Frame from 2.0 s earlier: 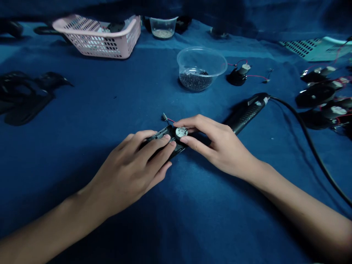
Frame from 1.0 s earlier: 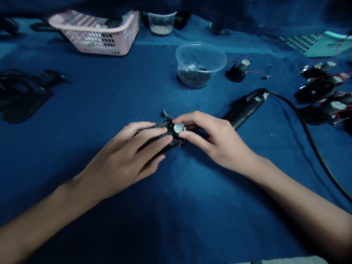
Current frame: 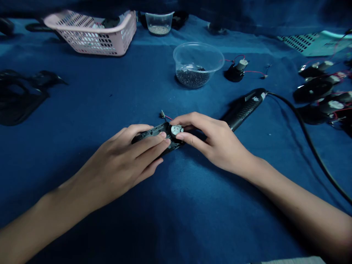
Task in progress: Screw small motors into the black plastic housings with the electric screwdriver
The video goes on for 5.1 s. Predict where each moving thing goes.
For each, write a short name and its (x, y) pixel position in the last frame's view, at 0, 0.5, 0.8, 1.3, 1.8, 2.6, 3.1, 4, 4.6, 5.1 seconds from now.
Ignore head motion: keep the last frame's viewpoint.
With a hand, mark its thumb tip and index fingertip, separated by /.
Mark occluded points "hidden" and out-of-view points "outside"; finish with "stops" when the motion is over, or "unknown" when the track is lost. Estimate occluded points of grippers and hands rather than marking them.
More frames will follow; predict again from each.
black plastic housing: (155, 139) (156, 140) (155, 140) (155, 135) (156, 138) (157, 139) (157, 140) (157, 140) (178, 167) (181, 160)
small motor with red wires: (177, 131) (176, 131) (177, 131) (177, 130) (177, 131) (177, 131) (176, 131) (177, 132) (163, 138) (158, 145)
left hand: (156, 159)/(171, 143) (154, 159)/(169, 142) (155, 160)/(169, 142) (150, 156)/(167, 139) (150, 159)/(170, 143) (154, 161)/(170, 142) (156, 159)/(171, 141) (157, 160)/(172, 141) (155, 139)/(169, 124) (160, 149)/(169, 140)
right hand: (179, 137)/(172, 125) (180, 136)/(172, 125) (180, 137)/(171, 125) (180, 136)/(172, 126) (180, 136)/(172, 126) (180, 136)/(172, 127) (181, 136)/(171, 127) (177, 139)/(171, 127) (175, 131)/(155, 110) (182, 176)/(172, 153)

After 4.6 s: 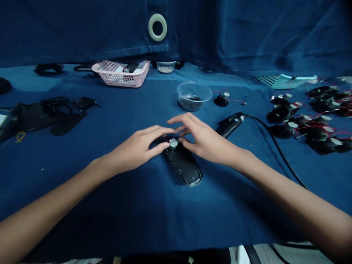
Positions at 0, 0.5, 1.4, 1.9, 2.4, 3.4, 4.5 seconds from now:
black plastic housing: (183, 163) (185, 160) (186, 158) (185, 162) (184, 162) (183, 158) (163, 168)
small motor with red wires: (173, 144) (170, 149) (170, 150) (171, 153) (171, 154) (167, 149) (145, 154)
left hand: (168, 144)/(177, 135) (171, 151)/(177, 146) (169, 158)/(177, 149) (168, 162)/(175, 151) (166, 162)/(175, 150) (165, 154)/(173, 149) (144, 156)/(154, 152)
right hand: (181, 140)/(169, 126) (186, 172)/(178, 156) (189, 170)/(179, 157) (184, 175)/(175, 156) (185, 175)/(174, 156) (226, 127)/(219, 112) (232, 132)/(225, 116)

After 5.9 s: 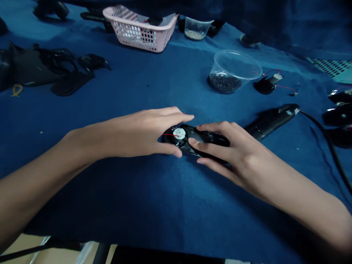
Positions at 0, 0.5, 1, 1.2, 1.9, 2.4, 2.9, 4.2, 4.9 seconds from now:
left hand: (178, 151)/(193, 120) (175, 151)/(191, 132) (182, 154)/(190, 136) (183, 150)/(192, 132) (178, 139)/(178, 136) (182, 146)/(187, 131) (179, 140)/(184, 134) (180, 155)/(196, 130) (183, 141)/(188, 141)
right hand: (202, 163)/(189, 141) (204, 162)/(189, 145) (203, 161)/(190, 146) (200, 162)/(188, 141) (197, 168)/(186, 142) (197, 165)/(187, 141) (198, 166)/(186, 142) stops

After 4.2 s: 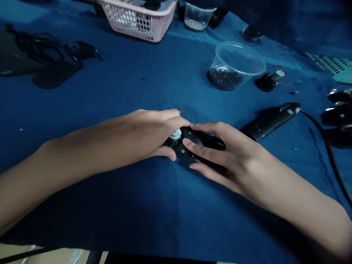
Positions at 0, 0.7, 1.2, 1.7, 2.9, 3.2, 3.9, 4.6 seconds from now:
black plastic housing: (198, 147) (198, 146) (199, 145) (197, 146) (195, 151) (191, 153) (196, 153) (204, 156)
black electric screwdriver: (271, 121) (271, 121) (271, 121) (271, 121) (271, 121) (271, 121) (271, 121) (299, 122)
left hand: (177, 156)/(194, 129) (179, 141)/(185, 141) (179, 151)/(190, 124) (178, 143)/(186, 129) (173, 140)/(183, 134) (167, 139)/(182, 134) (172, 142)/(186, 127) (230, 82)/(223, 79)
right hand: (197, 167)/(183, 141) (198, 167)/(183, 141) (199, 166)/(186, 141) (200, 165)/(186, 143) (193, 178)/(182, 150) (193, 176)/(177, 152) (256, 142)/(250, 133) (294, 115)/(281, 122)

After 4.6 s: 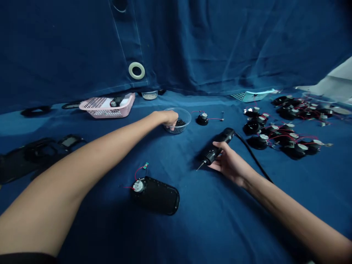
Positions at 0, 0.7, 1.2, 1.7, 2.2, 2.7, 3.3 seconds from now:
black electric screwdriver: (218, 147) (214, 145) (214, 147) (206, 154) (201, 160) stops
left hand: (176, 131)/(172, 129) (172, 116)/(172, 121) (151, 118)/(154, 123) (164, 184)/(178, 175) (166, 194)/(171, 196) (164, 195)/(169, 196) (165, 196)/(172, 199)
right hand: (210, 146)/(208, 152) (214, 140)/(209, 145) (214, 142)/(209, 147) (206, 148)/(200, 155) (199, 155)/(195, 161) (199, 155)/(192, 163) (198, 156)/(192, 164)

